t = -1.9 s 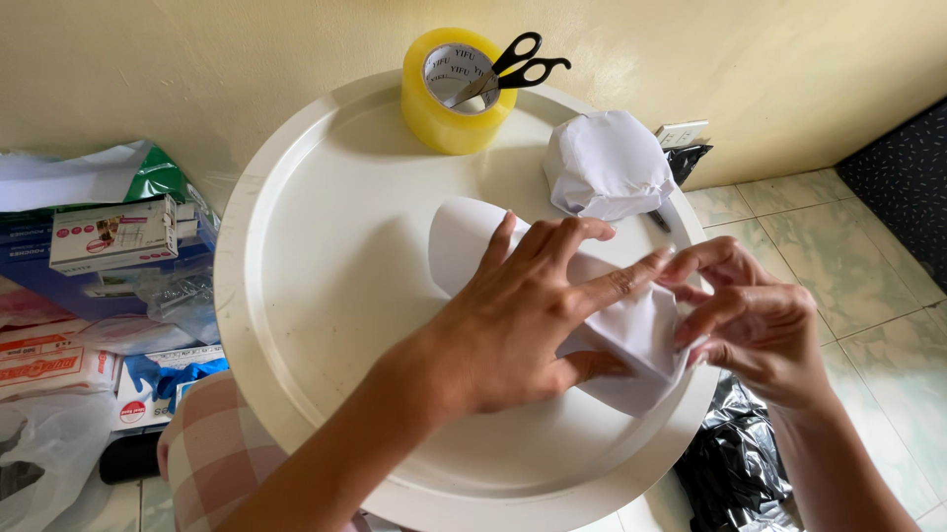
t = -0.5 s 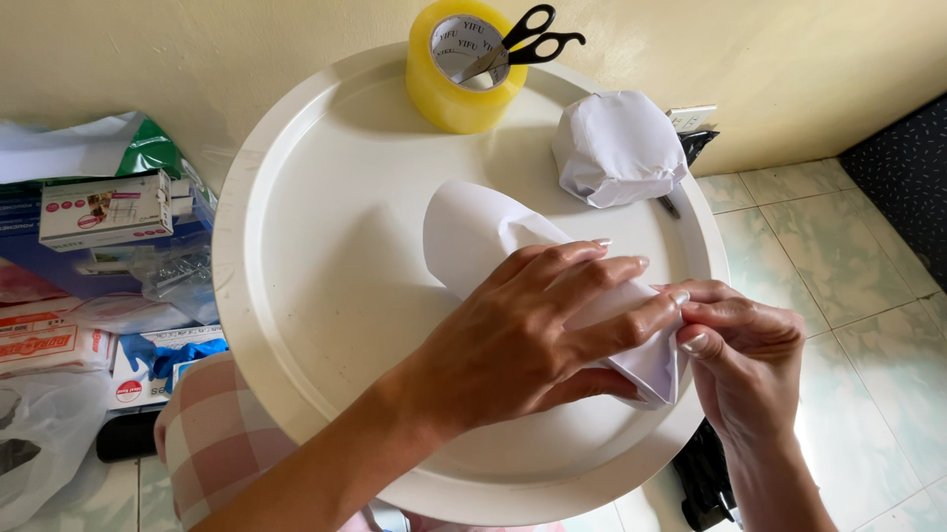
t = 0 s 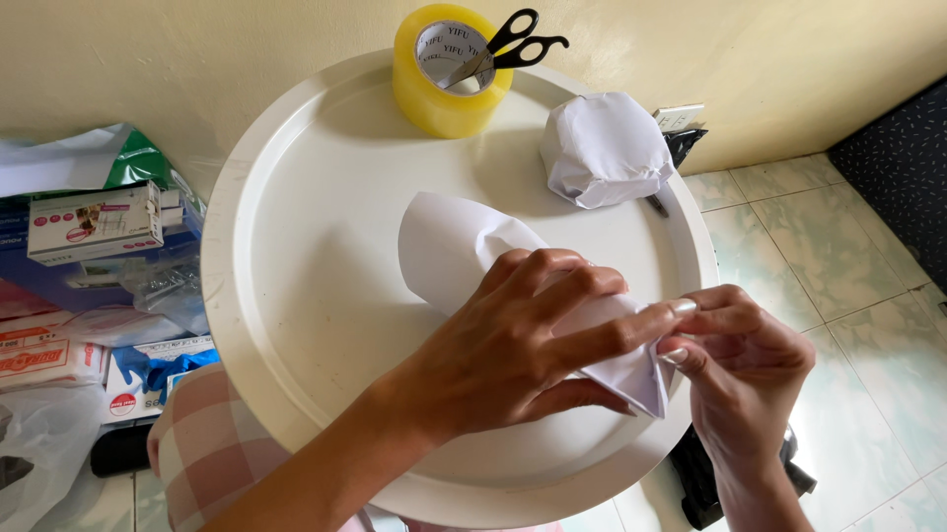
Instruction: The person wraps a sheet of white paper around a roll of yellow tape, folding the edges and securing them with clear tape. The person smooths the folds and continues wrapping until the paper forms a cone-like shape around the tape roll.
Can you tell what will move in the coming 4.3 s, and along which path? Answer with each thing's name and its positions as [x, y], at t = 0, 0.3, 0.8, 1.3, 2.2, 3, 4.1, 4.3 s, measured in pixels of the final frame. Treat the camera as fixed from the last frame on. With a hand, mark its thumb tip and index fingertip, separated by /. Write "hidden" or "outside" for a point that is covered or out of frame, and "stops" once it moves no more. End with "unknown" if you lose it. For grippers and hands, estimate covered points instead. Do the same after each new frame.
tape roll in a loose white paper sleeve: [536, 299] [535, 305] [528, 311] [517, 306] [513, 304] [509, 305] [499, 316] [510, 321]
left hand: [633, 396]/[671, 315] [619, 410]/[660, 323] [622, 401]/[647, 332] [628, 380]/[629, 301] [630, 379]/[615, 299] [606, 337]/[607, 296] [590, 338]/[581, 272] [599, 345]/[593, 273]
right hand: [673, 354]/[682, 332] [687, 359]/[669, 345] [664, 343]/[683, 314] [648, 404]/[661, 348] [657, 364]/[650, 361] [631, 323]/[625, 270] [568, 162]/[560, 172] [348, 101]/[353, 87]

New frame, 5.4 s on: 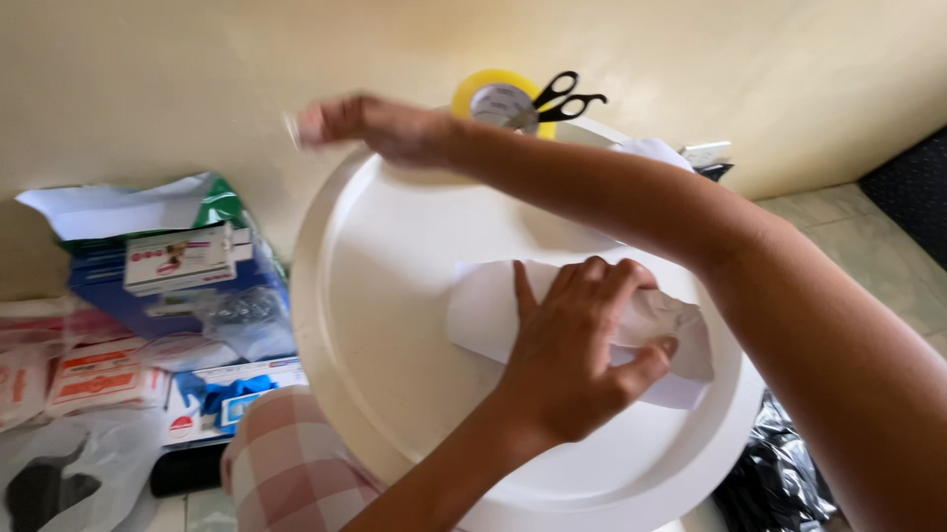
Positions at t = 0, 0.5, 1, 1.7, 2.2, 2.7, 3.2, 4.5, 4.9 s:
tape roll in a loose white paper sleeve: [580, 328] [574, 320] [569, 319] [564, 315] [560, 312] [560, 309] [571, 313] [636, 342] [610, 306]
small strip of clear tape: [291, 130] [710, 300] [683, 343] [673, 336] hidden hidden hidden hidden hidden
left hand: [666, 350]/[653, 298] [660, 343]/[647, 300] [662, 345]/[648, 298] [658, 342]/[644, 296] [625, 298]/[632, 285] [681, 331]/[635, 296] [653, 320]/[637, 289] [589, 377]/[649, 308] [538, 351]/[549, 236]
right hand: [318, 121]/[300, 140] [719, 302]/[714, 300] [704, 354]/[698, 348] [689, 356]/[663, 237] [658, 342]/[621, 276] [634, 309]/[626, 287] [722, 310]/[639, 282] [650, 413]/[738, 288] [658, 376]/[692, 273]

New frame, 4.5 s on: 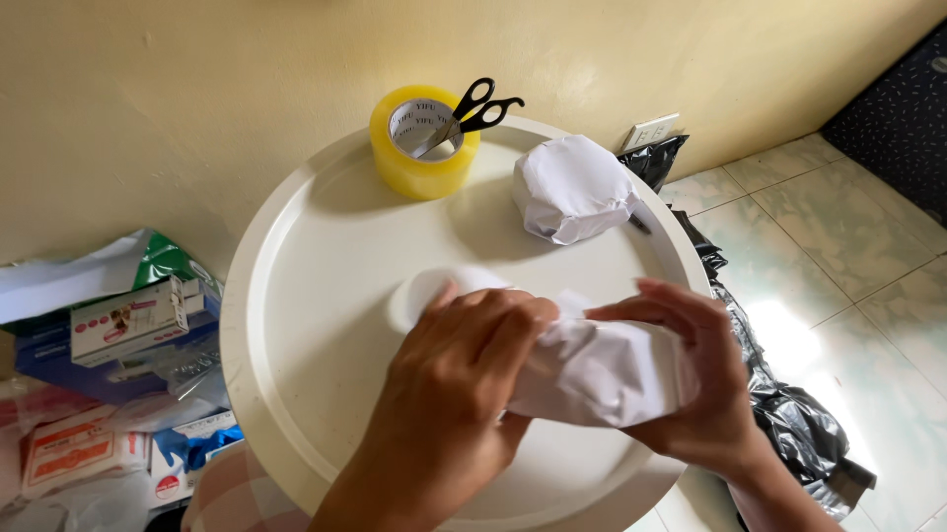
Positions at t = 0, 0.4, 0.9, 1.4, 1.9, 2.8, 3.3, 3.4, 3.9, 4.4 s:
tape roll in a loose white paper sleeve: [555, 355] [503, 330] [441, 361] [399, 357] [377, 344] [356, 335] [368, 334] [363, 337] [388, 329] [396, 330]
left hand: [516, 395]/[551, 324] [452, 380]/[426, 273] [456, 438]/[399, 355] [398, 420]/[371, 410] [366, 397]/[345, 370] [371, 391]/[336, 351] [383, 381]/[316, 333] [373, 382]/[314, 336] [359, 366]/[358, 313] [364, 373]/[368, 313]
right hand: [583, 422]/[648, 287] [557, 394]/[576, 287] [449, 406]/[435, 342] [414, 423]/[387, 332] [417, 399]/[371, 304] [392, 351]/[393, 345] [394, 327]/[406, 302] [391, 329]/[397, 288] [400, 322]/[389, 267] [415, 315]/[405, 263]

